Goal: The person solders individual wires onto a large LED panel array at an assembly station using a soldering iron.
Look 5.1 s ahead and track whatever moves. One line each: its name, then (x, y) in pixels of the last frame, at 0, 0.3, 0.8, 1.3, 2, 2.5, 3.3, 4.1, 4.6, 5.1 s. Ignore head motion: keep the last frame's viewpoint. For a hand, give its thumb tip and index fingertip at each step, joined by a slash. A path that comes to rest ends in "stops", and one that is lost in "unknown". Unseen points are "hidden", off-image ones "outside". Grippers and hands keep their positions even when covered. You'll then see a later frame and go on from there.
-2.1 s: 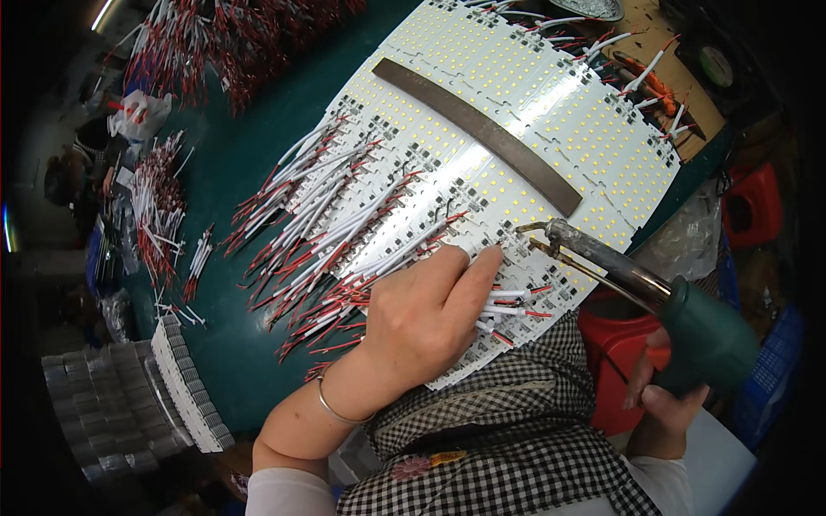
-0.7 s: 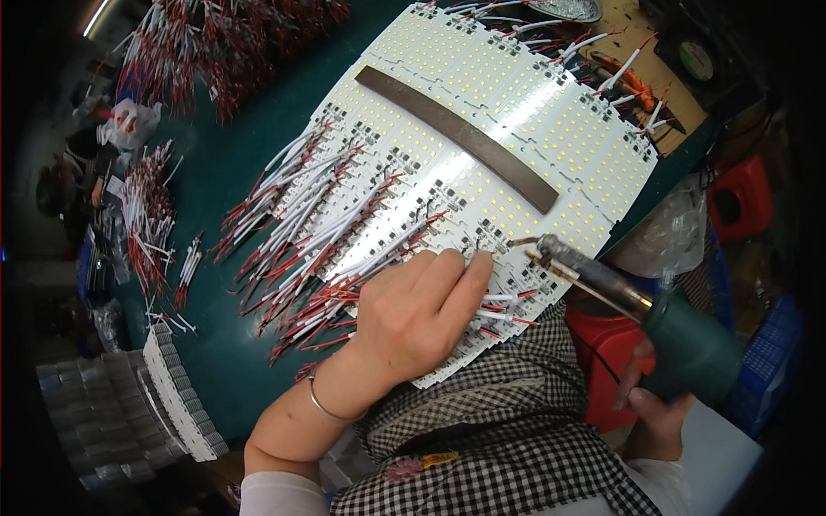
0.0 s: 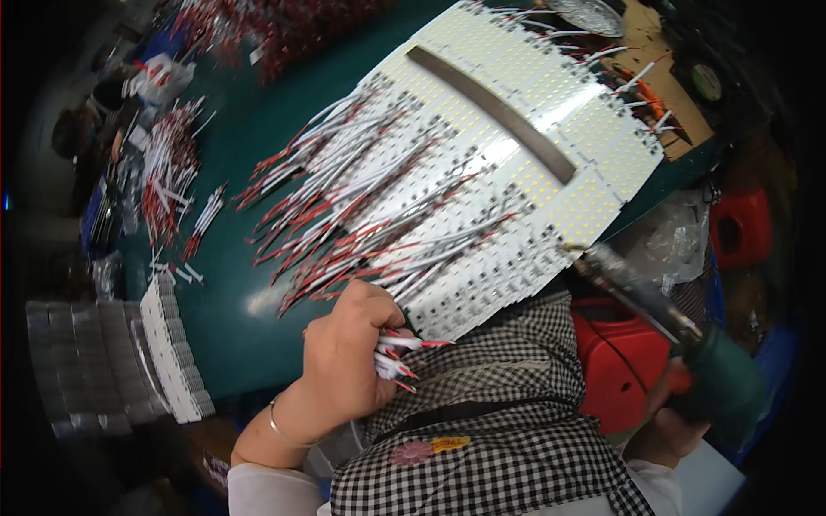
green soldering gun: (701, 361) (638, 360) (626, 368) (585, 365) (611, 349) (607, 371) (608, 368) (643, 358) (629, 355) (611, 357)
small bunch of white and red wires: (391, 353) (402, 363) (422, 361) (425, 360) (425, 362) (425, 366) (428, 365) (409, 360) (417, 356) (428, 357)
left hand: (412, 336)/(410, 306) (382, 354)/(407, 322) (401, 353)/(412, 334) (401, 355)/(416, 328) (398, 362)/(412, 329) (396, 357)/(423, 338) (401, 362)/(422, 338) (382, 354)/(407, 322) (397, 347)/(416, 322) (403, 351)/(425, 325)
right hand: (649, 411)/(685, 343) (611, 417)/(629, 365) (592, 430)/(616, 366) (561, 423)/(565, 375) (576, 417)/(588, 359) (580, 430)/(596, 369) (577, 429)/(589, 372) (605, 418)/(626, 353) (599, 417)/(620, 361) (582, 423)/(596, 363)

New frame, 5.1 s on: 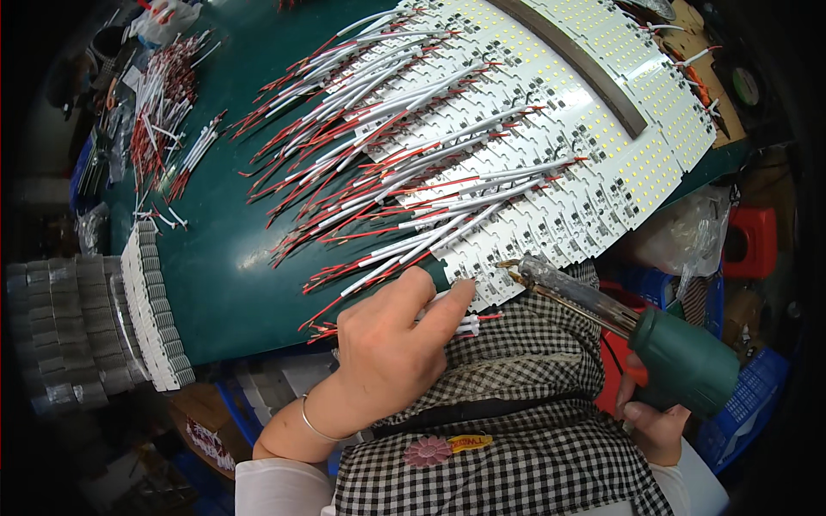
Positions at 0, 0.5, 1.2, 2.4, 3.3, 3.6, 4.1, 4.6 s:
green soldering gun: (656, 342) (643, 340) (647, 338) (659, 340) (627, 375) (625, 378) (704, 362) (690, 340)
small bunch of white and red wires: (462, 325) (461, 334) (458, 342) (462, 346) (458, 343) (459, 343) (458, 342) (444, 335)
left hand: (429, 315)/(463, 283) (429, 321)/(467, 281) (438, 334)/(466, 280) (435, 335)/(463, 279) (439, 320)/(472, 289) (430, 326)/(474, 288) (439, 323)/(474, 294) (425, 310)/(462, 268)
right hand: (622, 413)/(637, 347) (611, 415)/(624, 353) (613, 404)/(629, 342) (621, 410)/(639, 345) (601, 415)/(604, 379) (593, 421)/(606, 382) (647, 421)/(673, 352) (649, 401)/(666, 341)

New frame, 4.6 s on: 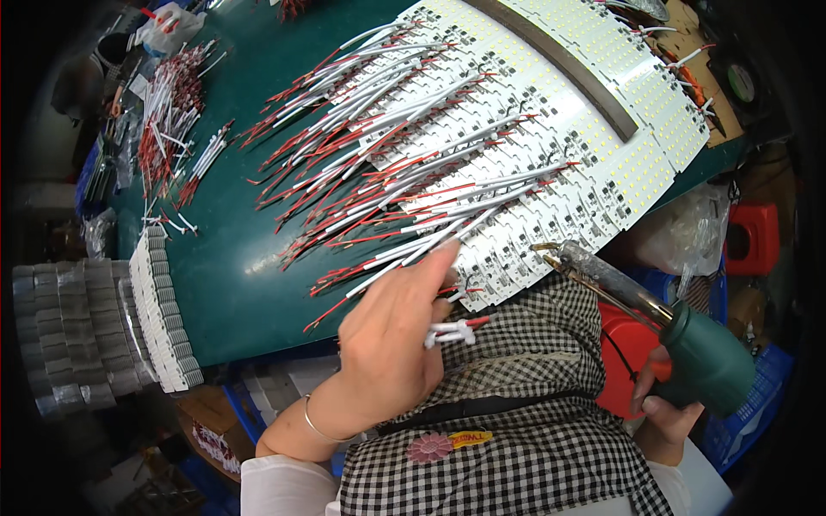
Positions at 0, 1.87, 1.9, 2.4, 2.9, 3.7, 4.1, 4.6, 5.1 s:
green soldering gun: (687, 338) (650, 344) (655, 337) (650, 355) (634, 362) (718, 349) (693, 336) (687, 332) (674, 333)
small bunch of white and red wires: (447, 333) (489, 333) (488, 333) (485, 326) (490, 325) (459, 326) (478, 283) (478, 299) (494, 293)
left hand: (429, 310)/(462, 270) (441, 314)/(484, 274) (440, 314)/(483, 275) (440, 316)/(486, 281) (462, 313)/(486, 284) (438, 305)/(472, 277) (453, 284)/(488, 250) (448, 293)/(484, 259) (449, 288)/(494, 268)
right hand: (647, 398)/(664, 339) (621, 388)/(623, 349) (622, 394)/(629, 346) (621, 418)/(632, 361) (624, 400)/(618, 370) (666, 407)/(685, 341) (653, 397)/(666, 340) (648, 403)/(657, 343) (643, 397)/(657, 339)

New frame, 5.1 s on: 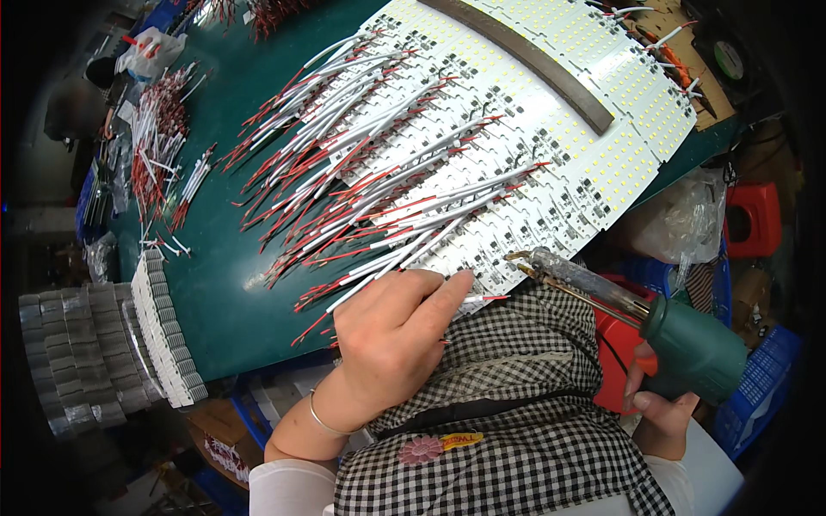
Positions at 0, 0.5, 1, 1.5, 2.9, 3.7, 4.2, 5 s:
green soldering gun: (667, 330) (646, 335) (634, 336) (664, 334) (664, 341) (629, 366) (702, 335) (680, 329)
small bunch of white and red wires: (467, 302) (474, 303) (473, 305) (479, 305) (475, 306) (480, 325) (481, 326) hidden
left hand: (424, 299)/(464, 277) (425, 303)/(465, 276) (443, 304)/(464, 272) (446, 308)/(465, 273) (448, 301)/(465, 268) (455, 308)/(471, 283) (453, 309)/(471, 282) (437, 282)/(487, 243)
right hand: (635, 400)/(650, 337) (619, 403)/(628, 342) (605, 400)/(619, 356) (615, 400)/(628, 337) (627, 407)/(643, 339) (611, 395)/(607, 374) (654, 395)/(671, 332) (643, 399)/(659, 335)

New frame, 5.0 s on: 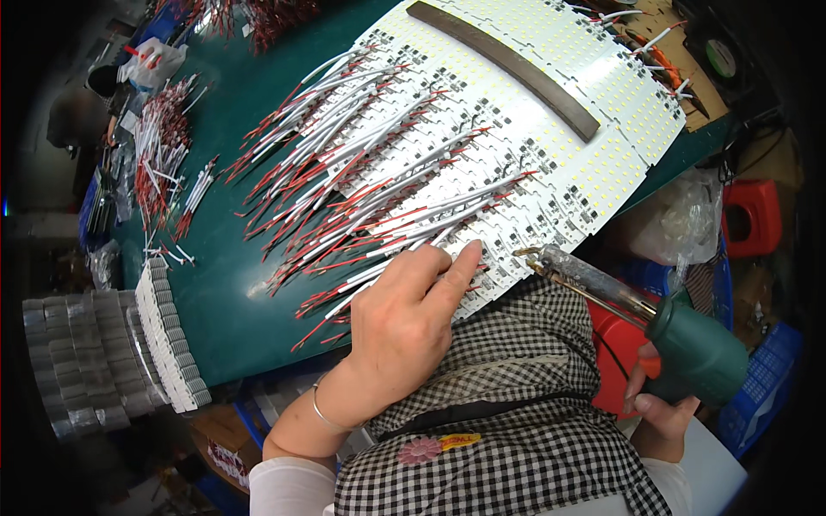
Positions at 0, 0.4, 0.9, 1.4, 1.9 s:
green soldering gun: (674, 330) (658, 334) (639, 337) (650, 332) (669, 350)
left hand: (434, 288)/(480, 250) (436, 294)/(479, 268) stops
right hand: (637, 400)/(653, 337) (627, 401)/(640, 340) (609, 395)/(621, 340) (617, 399)/(631, 335) (631, 410)/(647, 351)

